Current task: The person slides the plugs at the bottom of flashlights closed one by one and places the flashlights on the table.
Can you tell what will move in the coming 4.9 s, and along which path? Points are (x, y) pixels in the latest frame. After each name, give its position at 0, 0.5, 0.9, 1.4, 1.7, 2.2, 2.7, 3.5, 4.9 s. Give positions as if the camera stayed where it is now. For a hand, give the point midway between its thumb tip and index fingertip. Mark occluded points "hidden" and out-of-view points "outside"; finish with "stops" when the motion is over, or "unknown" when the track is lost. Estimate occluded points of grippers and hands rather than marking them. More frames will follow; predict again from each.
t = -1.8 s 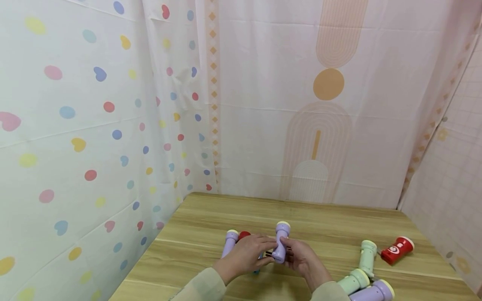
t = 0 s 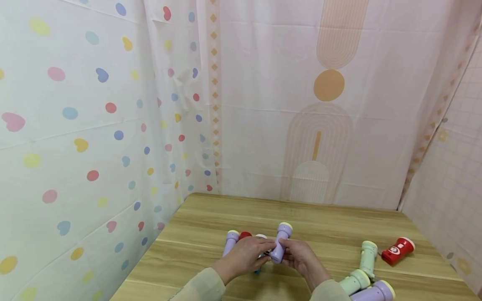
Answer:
left hand: (262, 250) (261, 251) (261, 252) (261, 252) (261, 252) (260, 254) (260, 253) (260, 253) (248, 247)

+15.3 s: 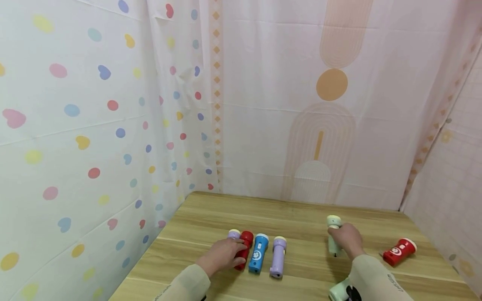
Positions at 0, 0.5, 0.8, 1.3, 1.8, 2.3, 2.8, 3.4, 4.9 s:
mint green flashlight: (334, 236) (320, 233) (313, 231) (304, 230) (290, 230) (285, 232) (284, 234) stops
left hand: (235, 254) (235, 255) (235, 255) (244, 244) (260, 240) (269, 241) (268, 243) (266, 244) (266, 247)
right hand: (321, 232) (308, 226) (302, 226) (294, 225) (281, 225) (276, 226) (271, 228) (271, 232) (270, 232)

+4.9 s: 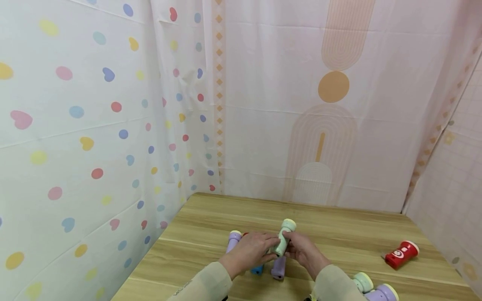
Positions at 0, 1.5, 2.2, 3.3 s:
mint green flashlight: (284, 237) (300, 241) (301, 255) (298, 259)
left hand: (267, 248) (247, 245) (244, 249) (241, 254)
right hand: (271, 233) (288, 238) (290, 251) (290, 254)

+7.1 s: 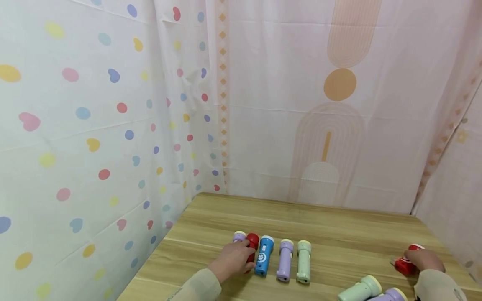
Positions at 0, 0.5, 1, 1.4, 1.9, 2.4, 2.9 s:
red flashlight with white print: hidden hidden (405, 245) (387, 232) (372, 232) (354, 228) (338, 223)
left hand: (244, 259) (244, 259) (243, 259) (243, 259) (243, 259) (244, 255) (250, 247)

